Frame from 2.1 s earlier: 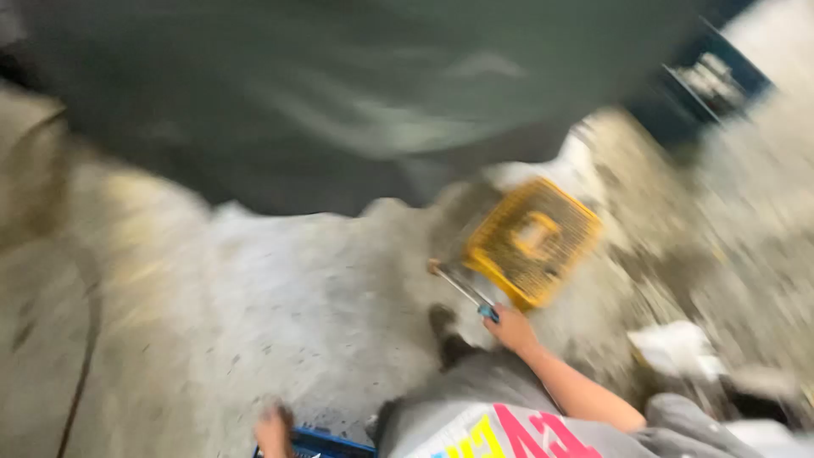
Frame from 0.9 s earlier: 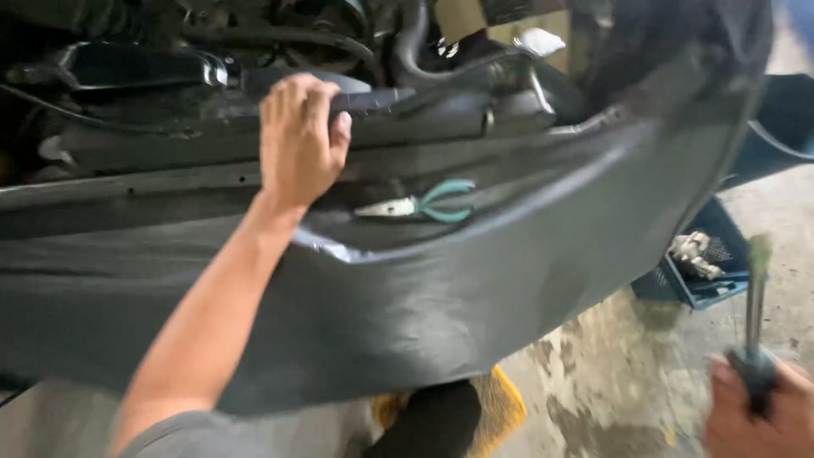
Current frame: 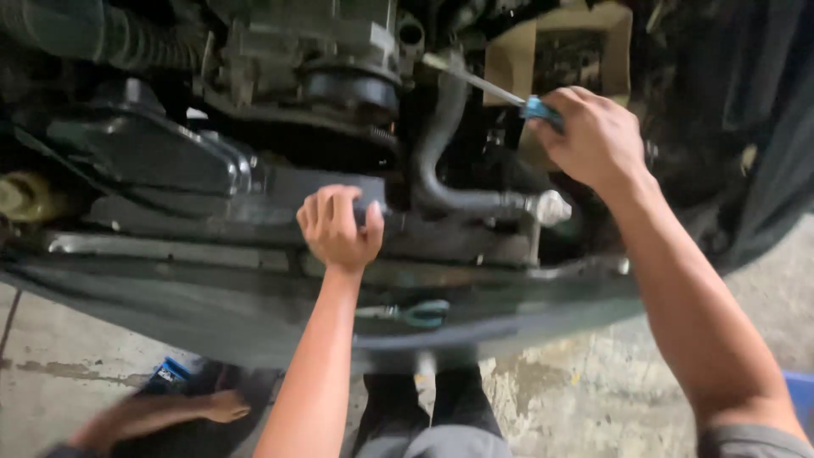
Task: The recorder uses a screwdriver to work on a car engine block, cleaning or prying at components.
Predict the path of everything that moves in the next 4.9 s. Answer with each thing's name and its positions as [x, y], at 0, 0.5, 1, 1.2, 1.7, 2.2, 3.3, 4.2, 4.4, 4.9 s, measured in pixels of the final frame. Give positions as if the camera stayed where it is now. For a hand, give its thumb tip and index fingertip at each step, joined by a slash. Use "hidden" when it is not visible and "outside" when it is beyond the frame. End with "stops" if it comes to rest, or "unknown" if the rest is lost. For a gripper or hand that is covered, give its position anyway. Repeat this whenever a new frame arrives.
blue-handled flathead screwdriver: [502, 94] [486, 45] [480, 50] [478, 54] [466, 57] [478, 45] [461, 64] [457, 66] [455, 66] [462, 61]
left hand: [375, 199]/[357, 193] [381, 200]/[362, 189] [378, 206]/[359, 196] [377, 205]/[360, 197] [382, 207]/[364, 200] [380, 200]/[367, 197] [389, 199]/[375, 198] stops
right hand: [533, 122]/[545, 106] [512, 49]/[522, 29] [513, 49]/[517, 33] [508, 53]/[510, 39] [502, 48]/[499, 38] [512, 47]/[515, 32] [491, 70]/[496, 58] [484, 64]/[489, 67] [487, 65]/[492, 62] [495, 71]/[503, 53]

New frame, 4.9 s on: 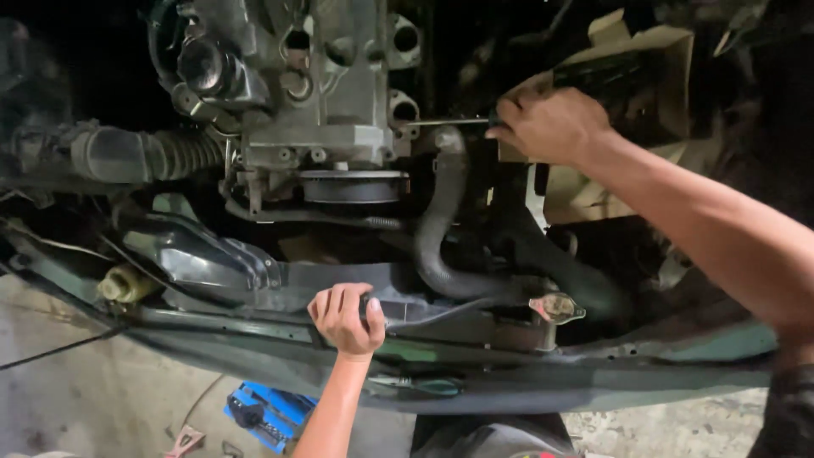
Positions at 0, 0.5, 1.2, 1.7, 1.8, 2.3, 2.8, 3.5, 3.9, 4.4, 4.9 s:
blue-handled flathead screwdriver: [463, 121] [460, 119] [487, 96] [347, 259] [357, 266] [420, 295] [478, 127] [460, 88] stops
left hand: [376, 297]/[370, 288] [374, 297]/[368, 290] [361, 300]/[352, 294] [361, 304]/[351, 306] [358, 306]/[349, 305] [353, 308]/[346, 315] [369, 282]/[359, 285] [372, 276]/[368, 281] [384, 276]/[378, 280] stops
right hand: [499, 132]/[512, 103] [487, 122]/[513, 107] [512, 125]/[554, 107] [364, 304]/[371, 299] [373, 315]/[386, 311] [429, 348]/[437, 339] [501, 159]/[536, 161] [479, 114]/[498, 112] [472, 118]/[488, 119] [477, 113]/[491, 111] [476, 112]/[492, 114]

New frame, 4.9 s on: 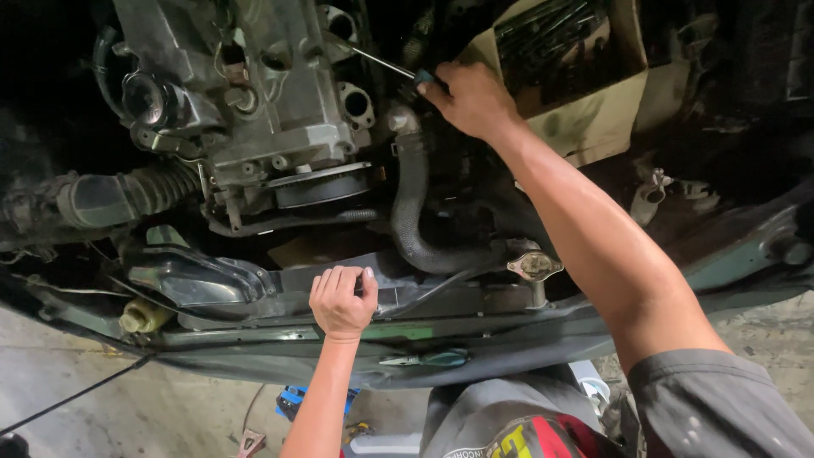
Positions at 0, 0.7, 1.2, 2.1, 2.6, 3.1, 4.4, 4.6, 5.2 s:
blue-handled flathead screwdriver: [401, 70] [398, 68] [390, 34] [373, 24] [377, 32] [357, 48] [367, 245] [355, 281] [404, 387]
left hand: [366, 268]/[360, 276] [363, 271]/[357, 278] [362, 270]/[354, 277] [367, 274]/[361, 280] [360, 273]/[351, 279] [358, 274]/[351, 279] [350, 278]/[343, 280] [348, 276]/[342, 282] [295, 389]/[290, 384]
right hand: [421, 86]/[440, 84] [422, 83]/[444, 78] [414, 52]/[435, 64] [392, 49]/[411, 51] [394, 56]/[418, 65] [354, 62]/[376, 76] [381, 285]/[388, 286] [371, 317]/[379, 316] [412, 426]/[417, 414]

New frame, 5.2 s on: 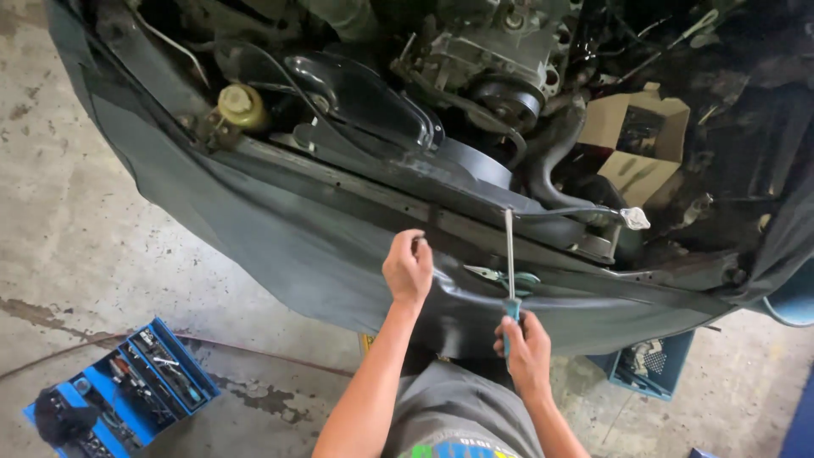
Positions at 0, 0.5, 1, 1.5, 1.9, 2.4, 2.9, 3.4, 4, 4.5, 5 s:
blue-handled flathead screwdriver: [511, 282] [562, 256] [650, 194] [653, 201] [641, 202] [633, 214] [634, 208] [635, 209] [638, 207] [646, 198] [623, 181]
left hand: [424, 240]/[422, 232] [413, 136]/[402, 119] [415, 127]/[406, 110] [412, 133]/[407, 115] [410, 136]/[405, 117] [401, 144]/[399, 133] [400, 141]/[397, 133] [399, 143]/[399, 137] [401, 146]/[401, 136] [413, 141]/[411, 135] [410, 138]/[403, 132]
right hand: [507, 319]/[504, 315] [549, 292]/[554, 287] [612, 217]/[620, 225] [611, 218]/[614, 223] [612, 214]/[614, 218] [618, 216]/[618, 219] [616, 213]/[615, 218] [616, 215]/[615, 219] [615, 218]/[616, 220] [618, 213]/[617, 214] [604, 215]/[604, 212]

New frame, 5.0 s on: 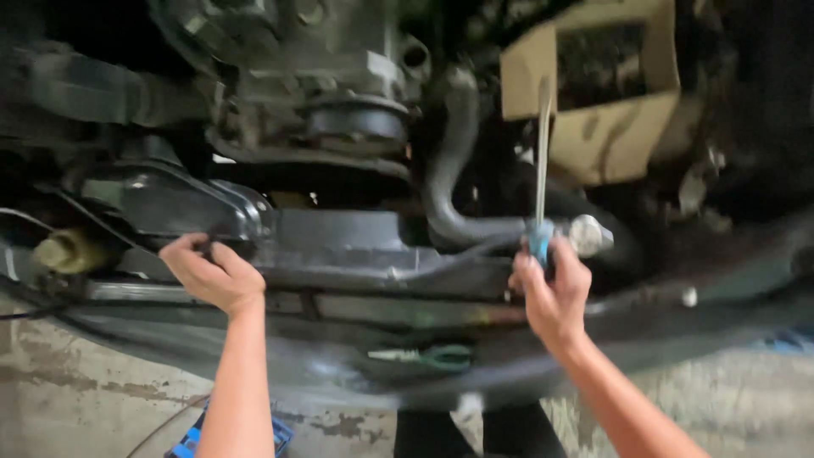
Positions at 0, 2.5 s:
blue-handled flathead screwdriver: [542, 193] [96, 188]
left hand: [212, 247]/[202, 244] [244, 308]/[235, 307]
right hand: [523, 256]/[526, 248] [152, 221]/[171, 213]

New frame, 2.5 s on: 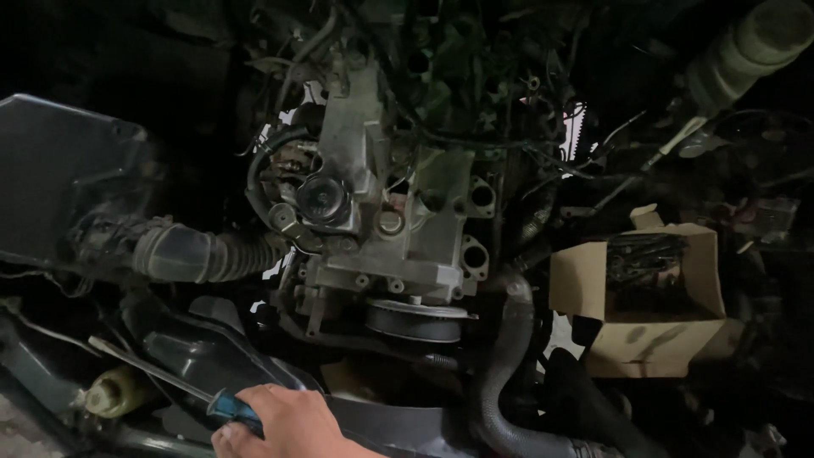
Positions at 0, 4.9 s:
blue-handled flathead screwdriver: [184, 385] [265, 190]
left hand: [266, 429]/[257, 429] [371, 305]/[389, 325]
right hand: [232, 431]/[242, 400] [226, 149]/[241, 162]

